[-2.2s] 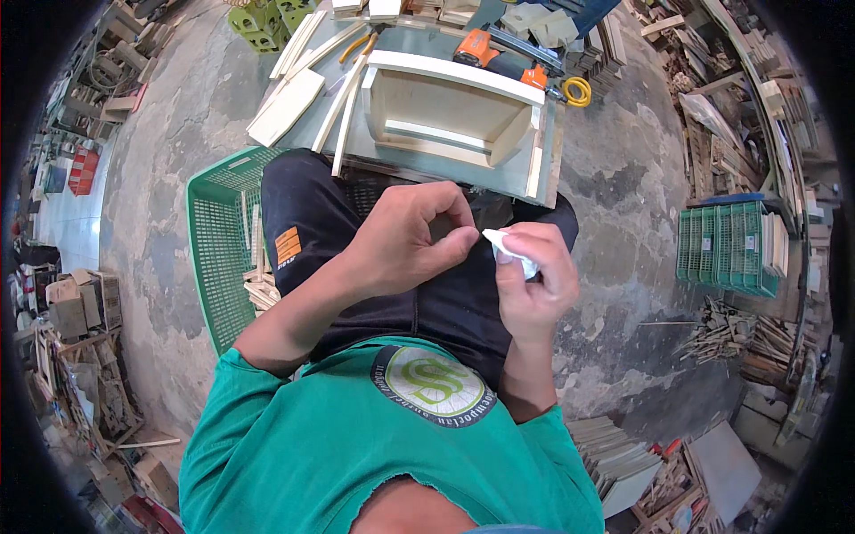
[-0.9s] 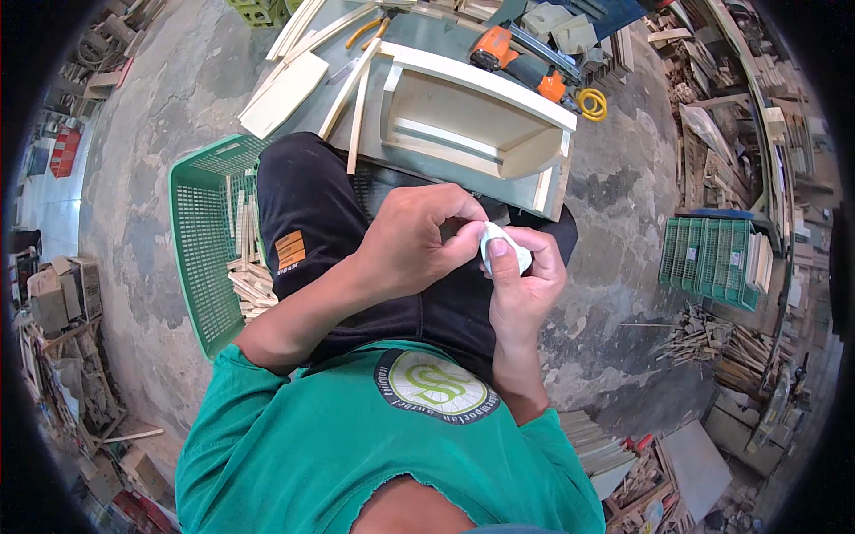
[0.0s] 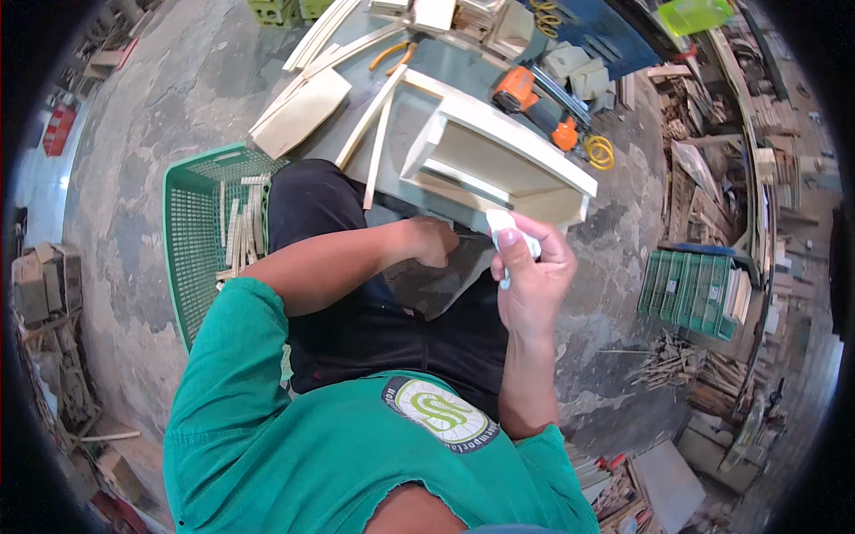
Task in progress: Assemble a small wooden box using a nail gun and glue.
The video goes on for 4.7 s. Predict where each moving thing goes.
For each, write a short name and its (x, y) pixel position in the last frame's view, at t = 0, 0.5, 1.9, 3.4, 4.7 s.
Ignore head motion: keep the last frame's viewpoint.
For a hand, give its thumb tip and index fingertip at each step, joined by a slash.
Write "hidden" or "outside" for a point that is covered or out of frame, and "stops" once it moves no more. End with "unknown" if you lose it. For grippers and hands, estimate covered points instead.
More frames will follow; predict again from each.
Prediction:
small white glue bag: (512, 240) (484, 164) (519, 174) (593, 245) (363, 103)
long wooden slat: (369, 113) (369, 113) (369, 113) (369, 113) (382, 73)
left hand: (443, 262)/(444, 254) (442, 258)/(445, 252) (446, 261)/(445, 253) (436, 262)/(428, 256) (265, 208)/(262, 194)
right hand: (505, 228)/(506, 213) (458, 152)/(466, 141) (498, 164)/(505, 151) (586, 236)/(592, 231) (330, 134)/(341, 127)

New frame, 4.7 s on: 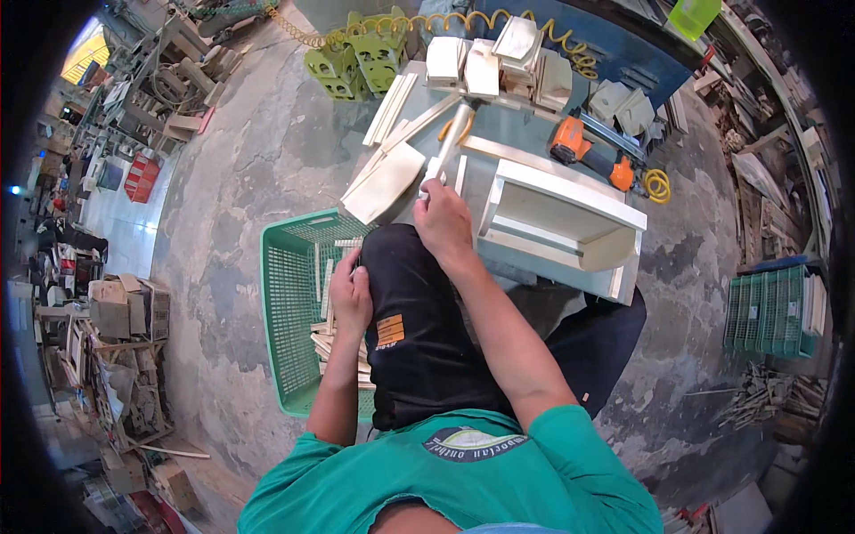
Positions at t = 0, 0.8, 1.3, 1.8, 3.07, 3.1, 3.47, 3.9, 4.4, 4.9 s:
long wooden slat: (450, 142) (544, 213) (569, 247) (558, 216) (558, 214) (558, 214) (557, 214) (559, 216) (559, 217) (569, 224)
left hand: (359, 265)/(357, 253) (444, 277)/(451, 284) (459, 251)/(468, 250) (474, 186)/(477, 193) (480, 184)/(477, 199) (480, 184)/(477, 199) (477, 185)/(472, 193) (472, 201)/(481, 187) (475, 201)/(480, 193) (539, 221)/(558, 195)
right hand: (413, 200)/(422, 193) (501, 262)/(534, 208) (663, 246)/(659, 225) (641, 240)/(647, 235) (638, 239)/(646, 234) (638, 239)/(645, 235) (638, 246)/(641, 241) (631, 257)/(637, 242) (634, 256)/(638, 247) (627, 271)/(638, 248)

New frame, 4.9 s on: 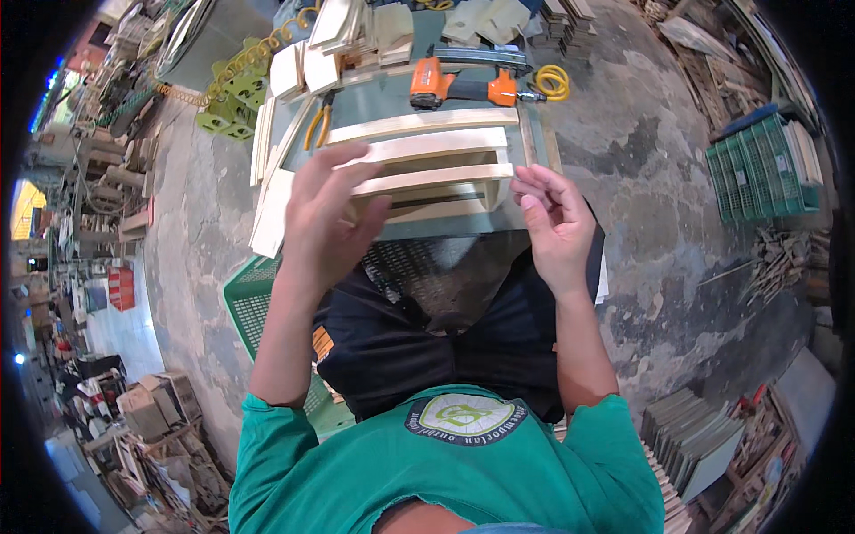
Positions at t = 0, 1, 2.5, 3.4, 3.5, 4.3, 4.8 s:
long wooden slat: (430, 178) (416, 183) (416, 187) stops
small wooden box: (425, 174) (395, 179) (398, 177) (405, 177) stops
left hand: (378, 197)/(374, 164) (480, 191)/(479, 168) (479, 189)/(478, 163) (468, 197)/(468, 163) (468, 197)/(459, 169) (466, 185)/(460, 179) unknown
right hand: (523, 198)/(529, 166) (505, 207)/(517, 170) (503, 214)/(525, 166) (518, 196)/(517, 170) (514, 194)/(510, 173) (515, 190)/(510, 175) (522, 205)/(533, 169)

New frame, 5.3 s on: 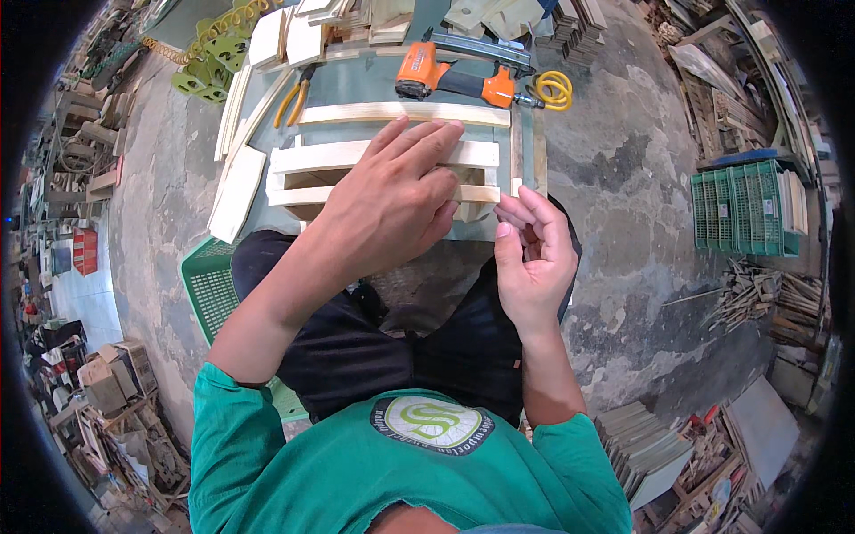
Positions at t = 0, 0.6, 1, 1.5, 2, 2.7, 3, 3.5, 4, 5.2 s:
long wooden slat: (383, 192) (387, 195) (386, 202) (384, 199) (387, 197) (382, 203) (386, 200) (389, 203) (390, 205) (352, 195)
orange pneumatic nail gun: (458, 76) (458, 76) (458, 76) (458, 76) (455, 76) (551, 65) (665, 236) (608, 269) (606, 273) (477, 94)
left hand: (443, 201)/(440, 188) (447, 201)/(442, 192) (447, 216)/(446, 196) (446, 213)/(440, 200) (435, 210)/(442, 192) (446, 206)/(436, 196) (452, 207)/(446, 190) (452, 199)/(446, 188) (453, 207)/(451, 187) (323, 258)/(300, 253)
right hand: (502, 224)/(520, 188) (486, 92)/(489, 81) (503, 195)/(505, 167) (505, 214)/(507, 198) (459, 84)/(464, 54) (540, 83)/(542, 46) (653, 253)/(649, 269) (573, 299)/(567, 337) (563, 292)/(559, 292) (474, 119)/(469, 78)

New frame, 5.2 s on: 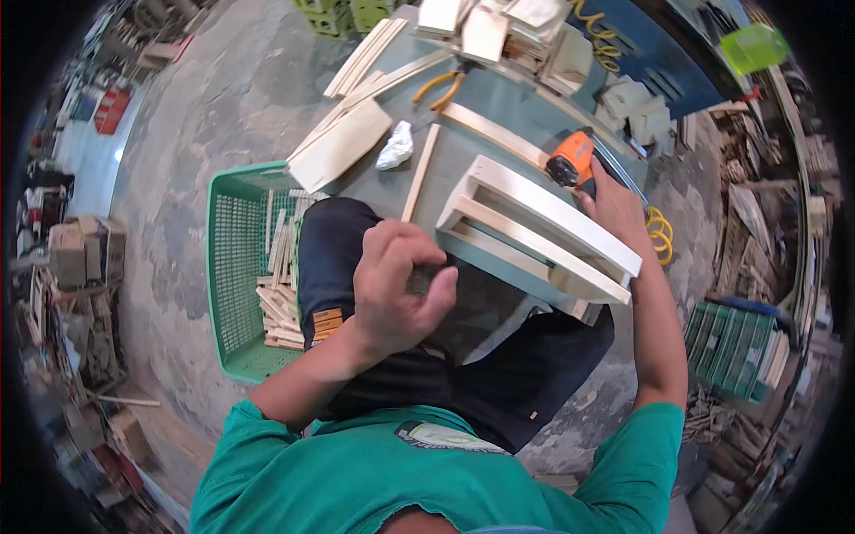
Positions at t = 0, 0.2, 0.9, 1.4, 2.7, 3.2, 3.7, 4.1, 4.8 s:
long wooden slat: (541, 246) (541, 246) (531, 246) (532, 246) (542, 245) (548, 249) (553, 251) (555, 246) (496, 215)
small wooden box: (538, 234) (538, 234) (532, 218) (531, 221) (545, 228) (545, 229) (550, 232) (550, 227) (505, 200)
orange pneumatic nail gun: (588, 171) (590, 177) (571, 167) (571, 167) (571, 167) (593, 175) (630, 183) (739, 362) (507, 282)
left hand: (454, 276)/(439, 262) (457, 237)/(441, 209) (472, 224)/(464, 208) (471, 224)/(463, 210) (503, 225)/(457, 205) (505, 225)/(459, 205) (506, 223)/(462, 198) (510, 218)/(465, 194) (524, 230)/(469, 204)
right hand: (583, 195)/(595, 158) (604, 183)/(612, 156) (485, 224)/(490, 203) (487, 233)/(492, 208) (519, 285)/(525, 274) (605, 192)/(619, 158) (636, 216)/(642, 162) (740, 406)/(729, 378) (473, 312)/(472, 345)

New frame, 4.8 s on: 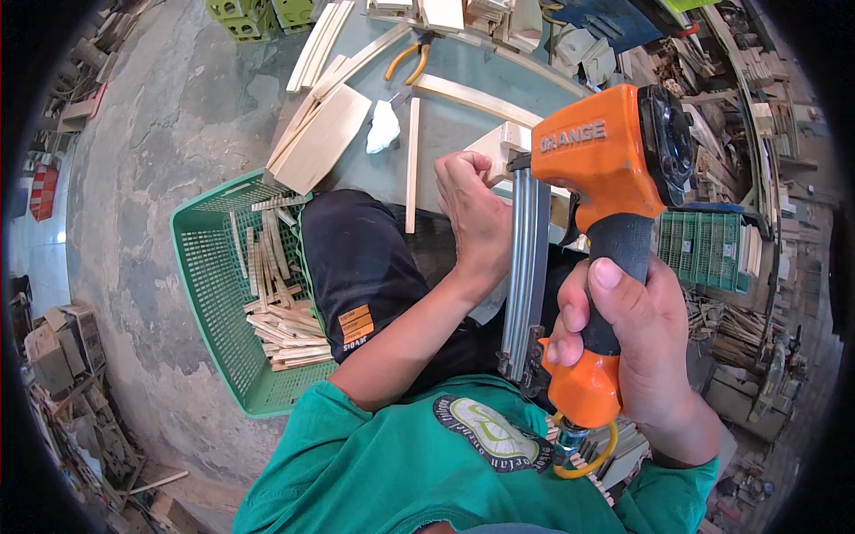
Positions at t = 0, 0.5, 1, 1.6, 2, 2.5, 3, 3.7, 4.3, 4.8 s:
small white glue bag: (382, 127) (382, 127) (382, 127) (382, 127) (382, 127) (383, 123) (385, 120) (524, 206) (546, 162) (546, 155)
long wooden slat: (505, 174) (503, 178) (561, 189) (567, 195) (565, 194) (549, 196) (523, 198) stops
small wooden box: (508, 158) (505, 155) (553, 179) (569, 183) (554, 179) (570, 124) (531, 153) (540, 160) stops
orange pneumatic nail gun: (601, 227) (604, 230) (739, 240) (645, 181) (560, 113) (561, 109) stops
left hand: (540, 182)/(483, 168) (534, 180)/(481, 165) (520, 172)/(469, 158) (519, 200)/(476, 148) (547, 199)/(589, 152) (548, 108)/(534, 58) (384, 139)/(372, 133) (520, 256)/(523, 243) (359, 214)/(353, 208) (359, 212)/(354, 204)
right hand: (597, 255)/(582, 286) (588, 255)/(576, 289) (737, 244)/(717, 245) (631, 189)/(642, 166) (547, 133)/(554, 100) (648, 158)/(640, 123) (575, 144)/(565, 109) (539, 226)/(530, 182) (529, 155)/(528, 149) (524, 149)/(529, 141)

